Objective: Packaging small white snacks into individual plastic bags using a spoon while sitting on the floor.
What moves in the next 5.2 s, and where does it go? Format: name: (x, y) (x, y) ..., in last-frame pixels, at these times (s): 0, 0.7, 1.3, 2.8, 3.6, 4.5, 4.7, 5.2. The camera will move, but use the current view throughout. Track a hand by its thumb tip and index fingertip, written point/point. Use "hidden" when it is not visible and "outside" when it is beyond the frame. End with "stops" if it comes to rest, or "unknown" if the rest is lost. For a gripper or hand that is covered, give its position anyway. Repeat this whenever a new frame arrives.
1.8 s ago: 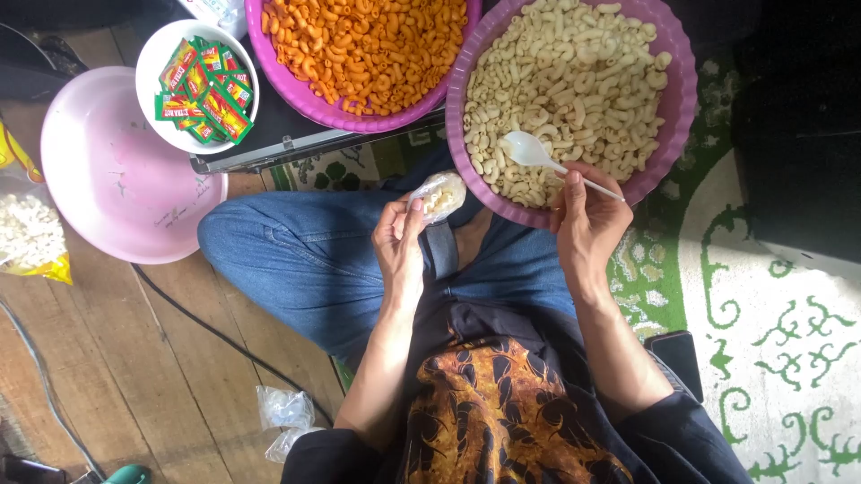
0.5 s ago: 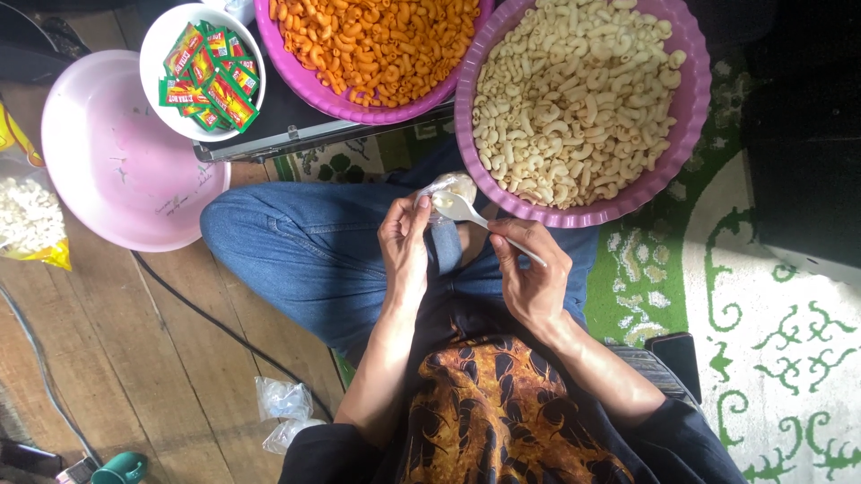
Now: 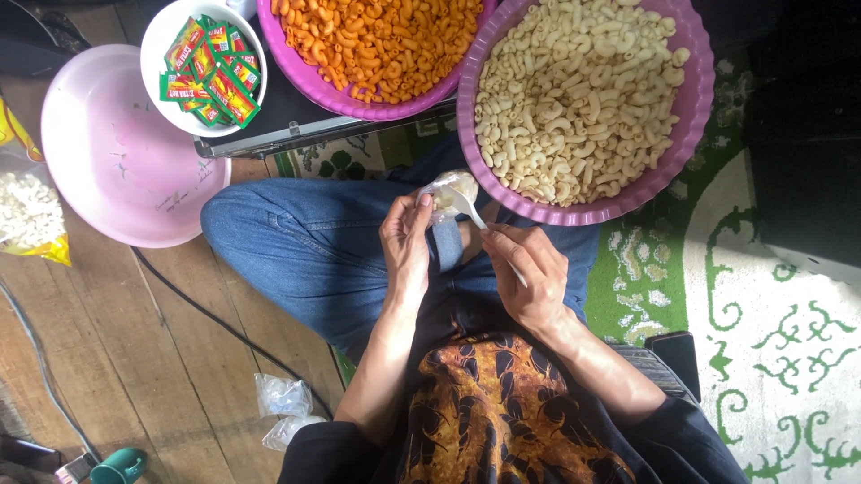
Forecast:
white plastic spoon: (480, 223) (513, 221) (546, 176) (540, 163) (538, 162) (482, 197) (474, 205) (467, 214)
small clear snack bag: (451, 192) (449, 197) (449, 197) (443, 168) (442, 169) (425, 186) (424, 189) (431, 190)
left hand: (431, 193)/(432, 211) (431, 193)/(434, 212) (433, 194)/(434, 212) (430, 164)/(432, 177) (429, 167)/(431, 180) (407, 188)/(412, 200) stops
right hand: (486, 240)/(481, 233) (523, 235)/(517, 229) (556, 187)/(552, 178) (557, 175)/(552, 165) (556, 170)/(549, 164) (495, 205)/(490, 199) (485, 216)/(480, 209) (478, 236)/(470, 232)

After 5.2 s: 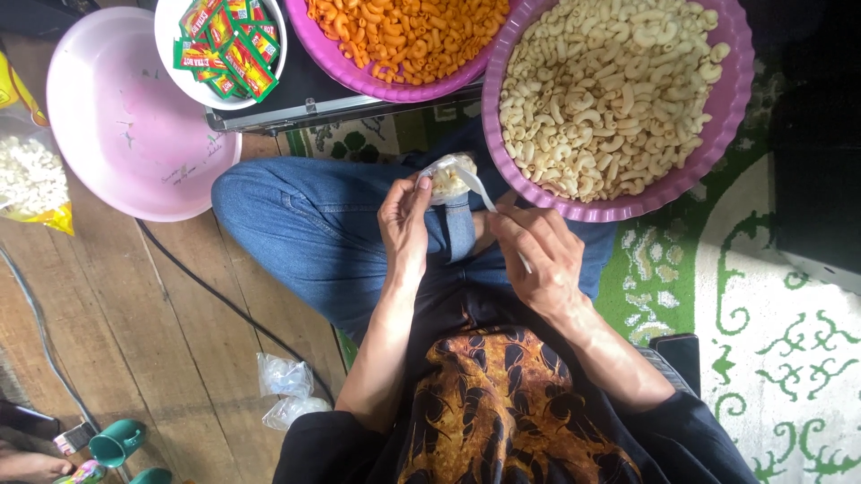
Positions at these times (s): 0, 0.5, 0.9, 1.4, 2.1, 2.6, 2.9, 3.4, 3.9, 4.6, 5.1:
white plastic spoon: (488, 204) (593, 201) (613, 210) (602, 194) stops
small clear snack bag: (449, 177) (453, 186) (469, 197) (470, 200) (474, 205) (464, 219) (460, 214) (449, 220) (443, 224) (444, 233) (445, 233)
left hand: (428, 176)/(433, 189) (428, 188)/(431, 204) (446, 200)/(449, 215) (445, 203)/(449, 219) (448, 208)/(450, 225) (448, 220)/(451, 231) (439, 223)/(442, 235) (427, 227)/(427, 243) (430, 232)/(429, 242) (433, 235)/(432, 245) (429, 239)/(427, 249)
right hand: (499, 228)/(491, 222) (604, 211)/(602, 203) (625, 220)/(623, 213) (606, 192)/(605, 187) (549, 249)/(573, 239) (486, 215)/(490, 212) (479, 217)/(479, 221) (468, 216)/(466, 216) (464, 218)/(465, 216) (451, 242)/(454, 237) (465, 224)/(467, 224)

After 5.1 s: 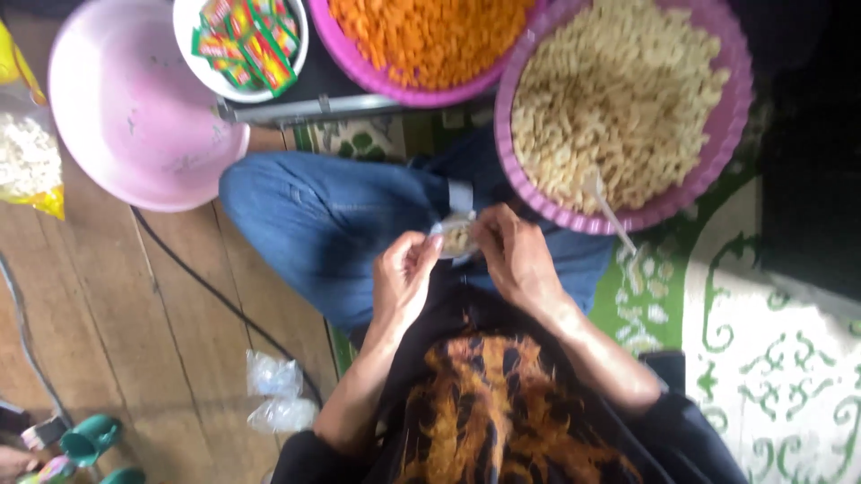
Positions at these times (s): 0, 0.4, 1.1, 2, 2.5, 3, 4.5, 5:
small clear snack bag: (456, 238) (457, 243) (460, 248) (467, 256) (478, 257) stops
left hand: (439, 243)/(436, 253) (442, 249)/(439, 257) (449, 252)/(447, 264) (453, 259)/(455, 271) (466, 262)/(464, 275) (463, 265)/(460, 274) stops
right hand: (478, 230)/(479, 230) (481, 232)/(479, 231) (475, 249)/(475, 244) (487, 256)/(484, 252) (493, 256)/(493, 250) stops

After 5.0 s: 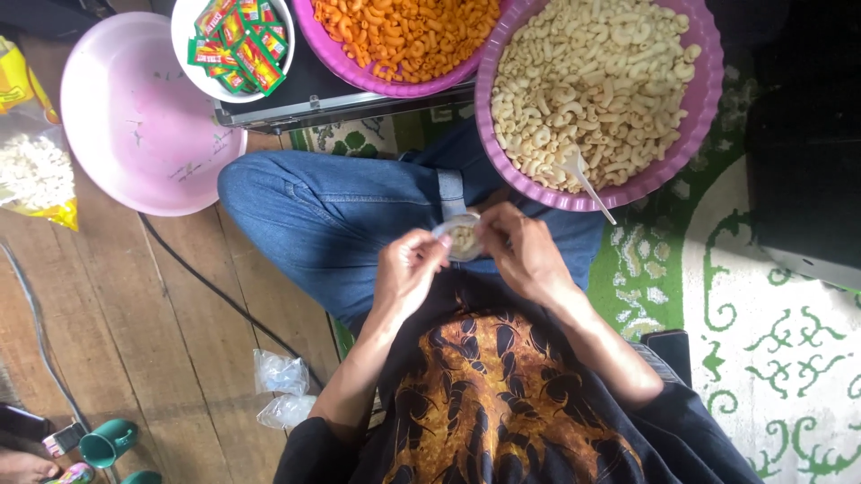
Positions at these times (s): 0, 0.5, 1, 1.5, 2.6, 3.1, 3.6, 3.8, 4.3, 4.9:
small clear snack bag: (461, 238) (463, 235) (457, 223) (449, 226) (453, 221) (459, 213) (455, 222) (454, 223) (450, 227) (447, 231)
left hand: (447, 242)/(446, 251) (450, 250)/(448, 259) (444, 244)/(438, 247) (432, 229)/(430, 226) (443, 231)/(442, 228) (435, 225)/(422, 213) (437, 235)/(425, 222) (435, 235)/(428, 225) (430, 236)/(417, 226) (425, 243)/(433, 240)
right hand: (480, 238)/(474, 235) (483, 235)/(477, 232) (470, 224)/(472, 228) (467, 219)/(469, 224) (466, 223)/(469, 215) (466, 215)/(469, 212) (466, 221)/(465, 218) (466, 223)/(465, 217) (463, 225)/(464, 221) (470, 229)/(456, 232)

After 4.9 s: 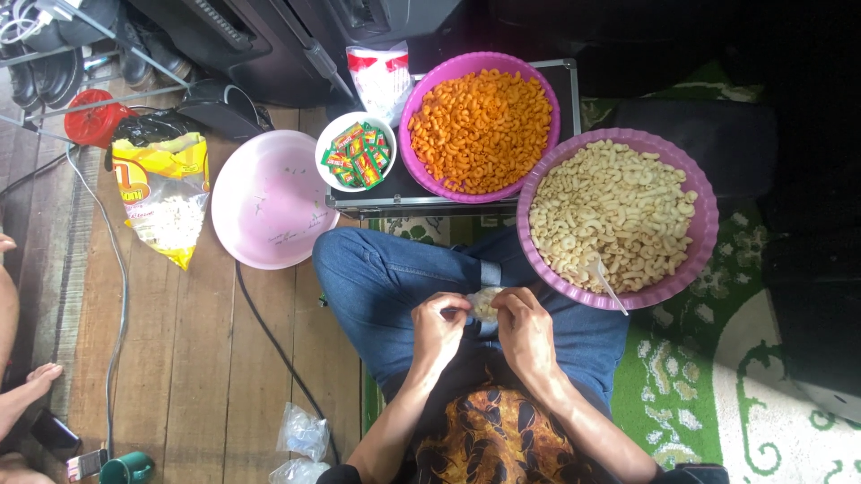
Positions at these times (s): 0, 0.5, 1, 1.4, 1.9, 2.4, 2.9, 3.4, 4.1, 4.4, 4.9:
white plastic spoon: (607, 285) (607, 285) (607, 285) (607, 285) (611, 287) (609, 280) (606, 284) (613, 283) (624, 277) stops
small clear snack bag: (484, 304) (484, 306) (485, 309) (491, 309) (493, 307) (497, 305) (493, 304) (501, 317) (503, 284) (492, 292) (499, 285)
left hand: (465, 312)/(471, 309) (469, 310)/(475, 299) (474, 307)/(478, 298) (481, 311)/(482, 299) (484, 311)/(484, 297) (491, 306)/(488, 292) (487, 307)/(483, 291) (496, 322)/(493, 307) (497, 287)/(493, 271) (486, 295)/(483, 279) (494, 288)/(489, 271)
right hand: (503, 305)/(492, 306) (499, 308)/(490, 301) (496, 314)/(490, 303) (539, 305)/(535, 305) (601, 297)/(627, 288) (607, 277)/(613, 274) (599, 274)/(603, 272) (607, 277)/(609, 278) (626, 278)/(629, 276) stops

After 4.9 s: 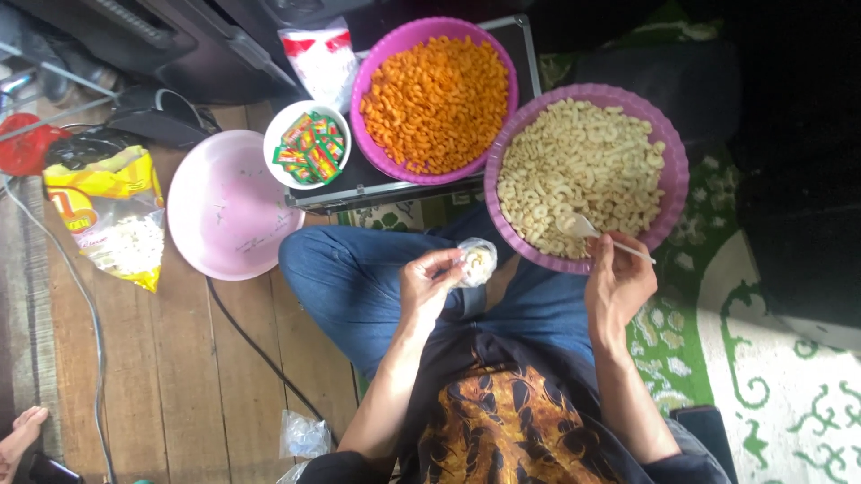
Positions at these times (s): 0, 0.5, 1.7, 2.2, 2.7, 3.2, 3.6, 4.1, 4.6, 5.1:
white plastic spoon: (603, 238) (595, 241) (606, 253) (592, 254) (605, 256) (563, 260) (520, 261) (504, 268) (595, 255) (611, 245)
right hand: (607, 234)/(606, 235) (595, 238)/(598, 235) (612, 250)/(611, 250) (595, 254)/(600, 252) (609, 252)/(615, 256) (566, 258)/(573, 260) (523, 261)/(530, 262) (502, 274)/(500, 272) (602, 261)/(601, 255) (615, 248)/(618, 246)

